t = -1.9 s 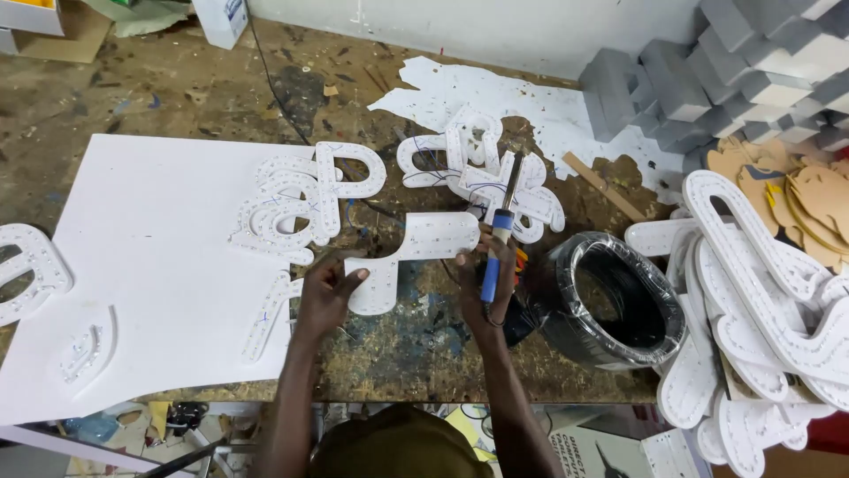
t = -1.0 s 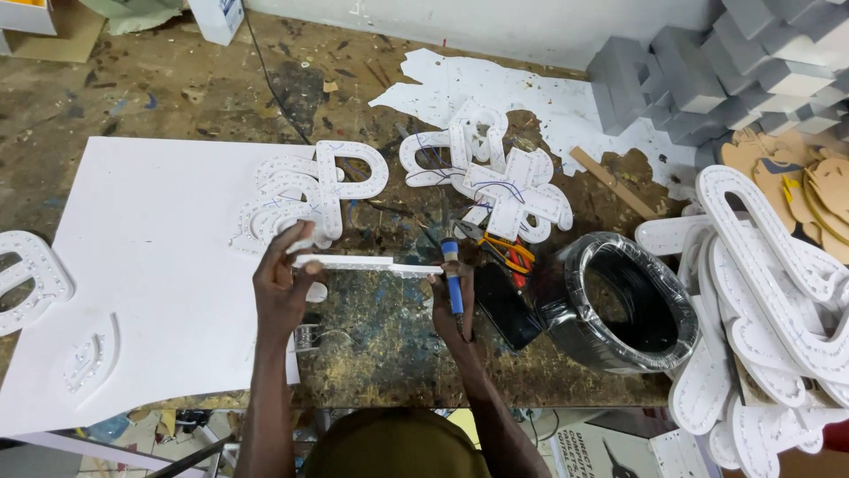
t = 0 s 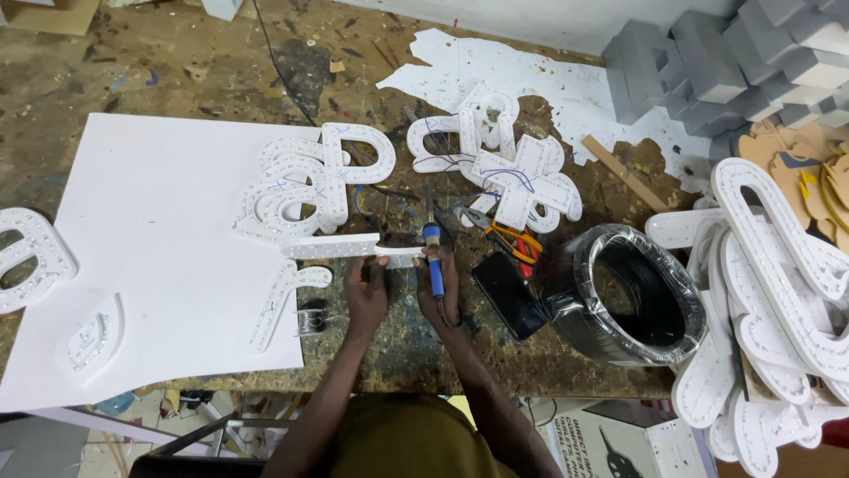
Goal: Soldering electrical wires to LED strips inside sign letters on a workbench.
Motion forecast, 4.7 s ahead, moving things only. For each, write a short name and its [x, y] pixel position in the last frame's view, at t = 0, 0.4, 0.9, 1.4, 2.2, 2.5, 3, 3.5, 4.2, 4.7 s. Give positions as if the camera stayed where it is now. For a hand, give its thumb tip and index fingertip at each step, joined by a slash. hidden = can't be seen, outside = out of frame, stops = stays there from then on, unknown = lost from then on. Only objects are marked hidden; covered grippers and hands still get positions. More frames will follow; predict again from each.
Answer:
blue-handled soldering iron: [432, 240] [434, 237] [436, 240] [436, 240] [497, 202] [496, 192] [520, 203] [508, 210] [510, 220] [503, 219]
white S-shaped LED sign piece: [367, 250] [373, 240] [373, 242] [375, 241] [416, 228] [415, 225] [430, 230] [419, 225] [403, 214] [402, 216]
left hand: [380, 260]/[381, 255] [383, 250]/[380, 235] [387, 255]/[385, 250] [387, 252]/[386, 249] [371, 262]/[375, 252] [381, 240]/[377, 236] [386, 244]/[374, 257] [378, 242]/[373, 253] [379, 248]/[375, 263] [379, 252]/[377, 262]
right hand: [415, 242]/[422, 253] [421, 252]/[428, 247] [419, 257]/[426, 256] [420, 259]/[427, 250] [482, 214]/[495, 216] [481, 210]/[496, 204] [494, 215]/[519, 203] [486, 227]/[506, 220] [492, 236]/[506, 230] [484, 238]/[496, 232]

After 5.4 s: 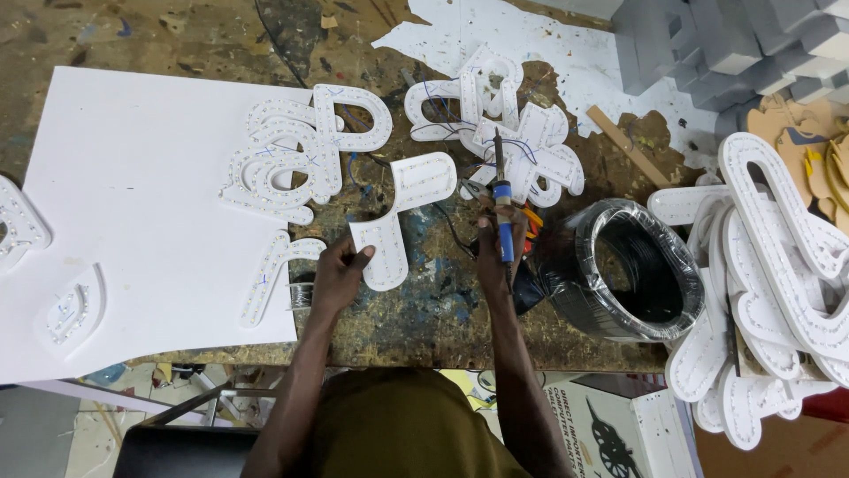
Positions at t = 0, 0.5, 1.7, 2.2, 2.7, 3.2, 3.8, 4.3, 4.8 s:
blue-handled soldering iron: [503, 198] [480, 220] [407, 253] [455, 247] [440, 236] [393, 209] [406, 211] [395, 208] [385, 205]
white S-shaped LED sign piece: [398, 212] [390, 240] stops
spool of solder wire: [301, 296] [301, 296] [286, 287] [266, 259] [288, 212] [353, 258] [364, 247] stops
left hand: [372, 238]/[366, 261] [356, 268]/[346, 263] [339, 291]/[341, 293] [271, 258]/[280, 255] [273, 215]/[277, 215] [297, 243]/[301, 237] [289, 249]/[303, 255] [338, 254]/[352, 256] [328, 245]/[342, 252]
right hand: [486, 216]/[498, 210] [475, 240]/[481, 238] [419, 309]/[410, 273] [467, 270]/[468, 245] [445, 285]/[445, 243] [360, 271]/[384, 232] [370, 261]/[398, 241] [369, 265]/[401, 228] [377, 256]/[396, 216]

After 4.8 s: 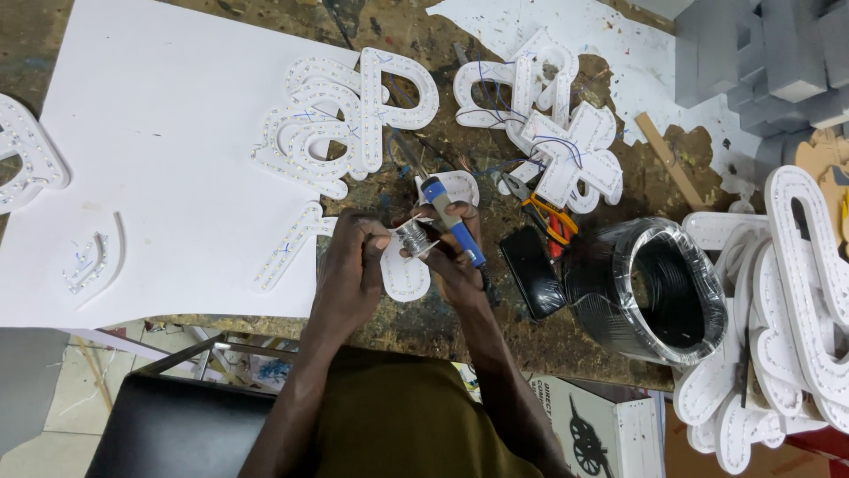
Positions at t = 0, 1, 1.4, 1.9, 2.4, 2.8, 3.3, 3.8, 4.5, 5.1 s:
blue-handled soldering iron: [435, 197] [450, 199] [466, 191] [467, 193] [525, 194] [490, 200] [463, 204] [442, 197] [447, 218] [470, 236]
spool of solder wire: [414, 239] [417, 238] [433, 229] [435, 228] [490, 209] [441, 230] [392, 228] [295, 196] [254, 195] [283, 204]
left hand: [376, 235]/[388, 243] [402, 247]/[403, 242] [390, 243]/[396, 251] [388, 239]/[390, 237] [263, 231]/[262, 214] [434, 255]/[435, 242] [392, 250]/[392, 223] [313, 217]/[291, 194] [279, 232]/[243, 195] [366, 244]/[365, 247]
right hand: [421, 249]/[445, 209] [420, 247]/[451, 222] [436, 243]/[472, 215] [433, 243]/[469, 217] [491, 222]/[521, 204] [440, 238]/[475, 228] [430, 239]/[451, 237] [420, 220]/[428, 235] [439, 238]/[435, 239] [455, 267]/[462, 263]

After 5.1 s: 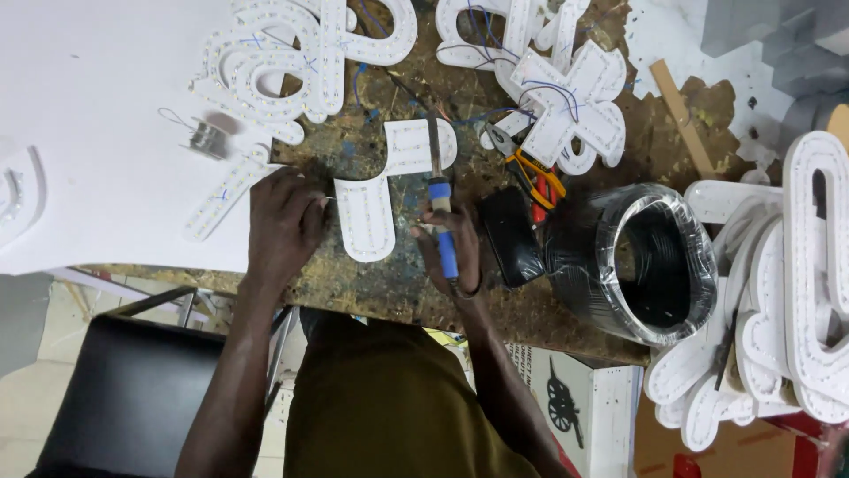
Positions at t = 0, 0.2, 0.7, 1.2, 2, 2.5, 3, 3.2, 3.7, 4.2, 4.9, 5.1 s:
blue-handled soldering iron: [439, 194] [400, 204] [392, 189] [447, 206] [451, 209] [444, 214] stops
white S-shaped LED sign piece: [389, 178] [385, 179] [375, 164] stops
left hand: [324, 196]/[324, 200] [335, 210]/[337, 211] [338, 193]/[340, 195] [336, 184]/[339, 184] [347, 196]/[346, 199] [343, 190]/[343, 194] [341, 190]/[340, 191] [343, 194]/[343, 195] [346, 195]/[346, 195] [347, 193]/[348, 194] [351, 191]/[346, 199] [349, 191]/[344, 203]
right hand: [421, 228]/[428, 223] [380, 241]/[389, 230] [367, 225]/[379, 208] [476, 226]/[463, 204] [462, 210]/[465, 213] [459, 209]/[457, 221] [461, 208]/[458, 214] stops

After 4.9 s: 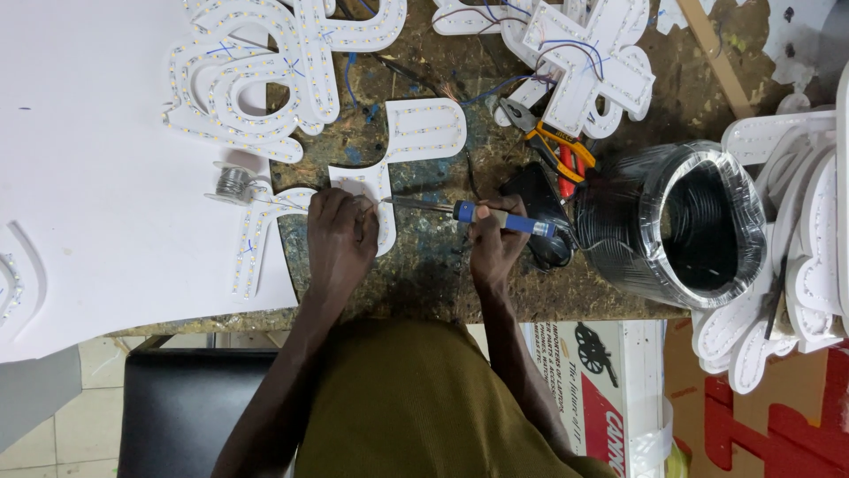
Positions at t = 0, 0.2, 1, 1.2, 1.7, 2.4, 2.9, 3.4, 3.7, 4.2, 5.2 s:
blue-handled soldering iron: [466, 211] [467, 212] [468, 213] [468, 213] [469, 210] [468, 211] [468, 211] [473, 212] [490, 204] [508, 204] [540, 197]
white S-shaped LED sign piece: [387, 165] [387, 165] [387, 165] [387, 165] [387, 165] [387, 165] [387, 165] [387, 165] [387, 165] [389, 178] [431, 211]
short blue electrical wire: [349, 77] [349, 77] [349, 77] [349, 77] [349, 77] [349, 77] [349, 77] [349, 77] [349, 77] [349, 77] [357, 53]
white LED letter P: [334, 35] [334, 35] [334, 35] [334, 35] [334, 35] [334, 35] [334, 35] [334, 35] [334, 35] [334, 35] outside
left hand: [369, 205]/[366, 214] [367, 205]/[364, 219] [362, 212]/[365, 209] [365, 212]/[369, 209] [368, 211]/[371, 209] [367, 210]/[370, 209] [371, 211]/[370, 209] [366, 212]/[369, 211] [357, 224]/[351, 219] [375, 241]/[345, 207] [360, 67]/[346, 50]
right hand: [486, 203]/[483, 209] [486, 203]/[484, 211] [487, 204]/[485, 212] [489, 204]/[486, 211] [489, 202]/[486, 210] [488, 203]/[484, 210] [488, 203]/[485, 208] [493, 200]/[489, 210] [513, 187]/[520, 196] [531, 200]/[527, 209] [563, 195]/[543, 214]

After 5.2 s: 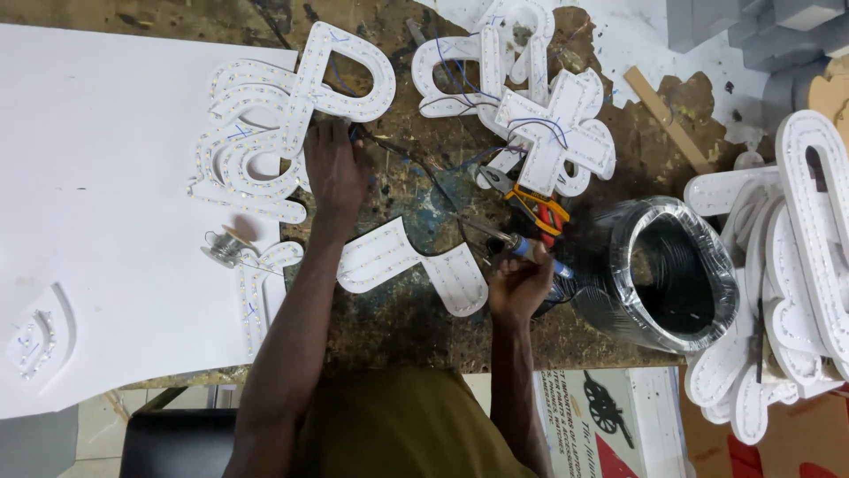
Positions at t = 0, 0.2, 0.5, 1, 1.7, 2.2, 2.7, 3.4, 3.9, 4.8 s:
blue-handled soldering iron: [520, 246] [515, 247] [503, 244] [503, 259] [480, 267] [468, 271] [465, 269] [466, 269] [472, 267] [473, 266]
short blue electrical wire: [356, 130] [370, 142] [353, 216] [358, 216] [313, 281] [307, 275] stops
white LED letter P: [329, 88] [335, 87] [337, 129] stops
left hand: [358, 140]/[347, 128] [353, 152]/[349, 131] [328, 222]/[343, 219] [354, 219]/[361, 212] [381, 259]/[383, 266] [374, 270]/[378, 270] stops
right hand: [540, 244]/[524, 261] [538, 244]/[525, 259] [525, 239]/[512, 259] [526, 251]/[511, 272] [499, 265]/[493, 260] [485, 266]/[483, 265] [485, 265]/[482, 267] [485, 266]/[486, 267] [490, 264]/[489, 263] [493, 263]/[491, 260]

